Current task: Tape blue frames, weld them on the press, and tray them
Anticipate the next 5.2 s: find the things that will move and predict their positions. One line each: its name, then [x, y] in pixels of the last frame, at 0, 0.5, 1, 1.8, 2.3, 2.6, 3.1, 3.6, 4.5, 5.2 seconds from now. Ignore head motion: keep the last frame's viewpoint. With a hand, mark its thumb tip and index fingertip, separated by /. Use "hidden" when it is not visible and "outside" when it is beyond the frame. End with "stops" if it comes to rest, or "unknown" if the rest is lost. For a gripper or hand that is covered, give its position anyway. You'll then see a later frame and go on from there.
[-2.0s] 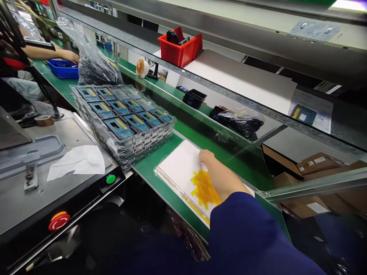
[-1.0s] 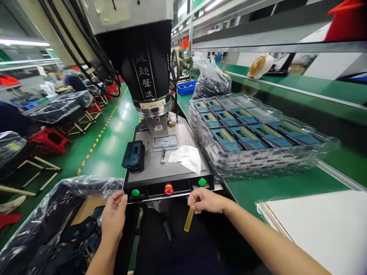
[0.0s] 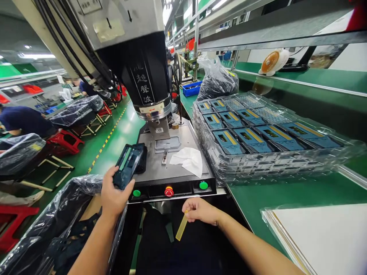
yellow tape strip: [182, 227] [183, 247] [178, 229] [172, 219] [171, 218] [169, 219] [171, 223] [172, 222] [153, 218] [166, 149]
blue plastic frame: [127, 167] [171, 228] [164, 229] [174, 232] [173, 232] [170, 234] [173, 244] [172, 248] [162, 216] [171, 145]
left hand: [132, 178]/[118, 166] [166, 250]/[161, 218] [153, 220]/[151, 219] [167, 223]/[164, 219] [165, 224]/[162, 220] [164, 225]/[160, 222] [172, 231]/[176, 228] [176, 225]/[178, 225] [154, 212]/[153, 207] [134, 226]/[135, 221]
right hand: [185, 217]/[184, 212] [185, 232]/[178, 223] [180, 215]/[181, 210] [179, 212]/[181, 212] [183, 204]/[183, 205] [181, 217]/[178, 213] [180, 221]/[174, 218] [179, 222]/[174, 218] [169, 241]/[163, 207] [178, 152]/[172, 140]

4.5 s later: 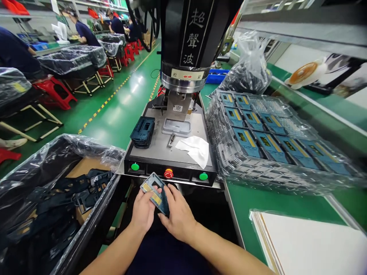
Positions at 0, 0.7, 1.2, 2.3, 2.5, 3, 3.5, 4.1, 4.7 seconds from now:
yellow tape strip: [153, 194] [176, 131] [174, 126] [171, 126] [171, 127] [174, 126] hidden hidden hidden
blue plastic frame: [157, 193] [179, 128] [177, 125] [175, 124] [177, 124] stops
left hand: [154, 189]/[152, 184] [131, 197]/[131, 192] [125, 201]/[123, 198] [137, 194]/[135, 193] [136, 191]/[134, 187] [148, 186]/[144, 174] [133, 181]/[129, 174] [118, 189]/[111, 182] [117, 190]/[111, 183]
right hand: [162, 216]/[163, 186] [188, 138]/[184, 123] [183, 130]/[180, 123] [173, 129]/[175, 131] [174, 133]/[176, 131] [190, 175]/[196, 185] [193, 178]/[197, 189] [193, 171]/[197, 182] [184, 134]/[186, 131]

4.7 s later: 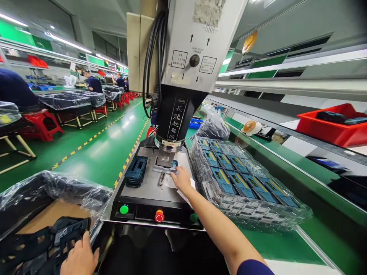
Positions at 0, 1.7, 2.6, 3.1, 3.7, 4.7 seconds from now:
yellow tape strip: hidden [160, 164] [157, 249] [155, 250] [154, 249] [157, 254]
blue plastic frame: [167, 163] [164, 162] [156, 261] [157, 264] [157, 264] [159, 269]
left hand: [93, 245]/[86, 234] [92, 246]/[87, 232] [141, 233]/[140, 229] [144, 244]/[142, 243] [144, 246]/[140, 243] [152, 252]/[147, 255]
right hand: [172, 172]/[174, 169] [165, 166]/[167, 167] [158, 237]/[162, 250] [158, 245]/[160, 255] [158, 258]/[159, 254] [161, 260]/[158, 255]

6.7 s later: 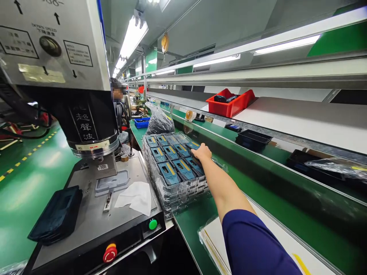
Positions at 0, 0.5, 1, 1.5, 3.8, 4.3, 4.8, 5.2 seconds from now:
yellow tape strip: [194, 144] [192, 145] hidden hidden [189, 150] stops
yellow tape strip: hidden hidden hidden hidden [177, 230] outside outside outside
blue plastic frame: [56, 212] [56, 212] [56, 212] [56, 212] outside outside outside outside
right hand: [192, 150]/[200, 146] [192, 151]/[198, 149] [153, 160]/[152, 158] [56, 239]/[52, 223] [181, 220]/[181, 216] outside outside outside

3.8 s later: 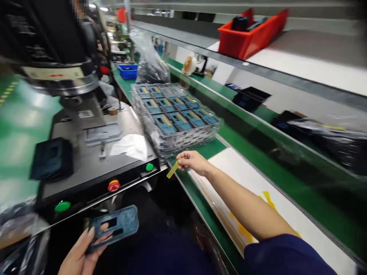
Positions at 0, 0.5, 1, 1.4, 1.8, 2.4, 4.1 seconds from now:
yellow tape strip: [173, 170] [111, 225] [114, 225] [117, 225] [111, 228] [106, 225] [96, 134]
blue plastic frame: [114, 227] [105, 223] [112, 217] [112, 219] [110, 221] [108, 216] [98, 131]
left hand: [98, 231]/[99, 221] [95, 232]/[96, 225] [102, 228]/[104, 221] [111, 227]/[107, 220] [111, 228]/[105, 226] [82, 233]/[88, 226] [54, 261]/[47, 253]
right hand: [177, 163]/[177, 160] [121, 211]/[124, 208] [125, 210]/[126, 211] [125, 215]/[123, 217] [129, 204]/[126, 202] [126, 219]/[115, 199] [105, 132]/[104, 127]

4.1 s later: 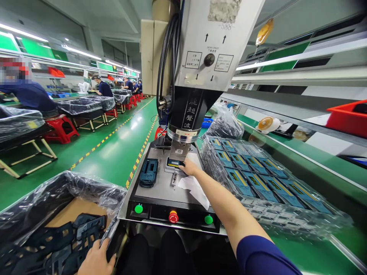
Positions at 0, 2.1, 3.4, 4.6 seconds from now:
left hand: [109, 253]/[108, 240] [137, 209]/[135, 195] [109, 238]/[107, 236] [108, 238]/[107, 240]
right hand: [179, 166]/[179, 162] [206, 215]/[202, 202] [202, 218]/[201, 202] [180, 168]/[181, 167]

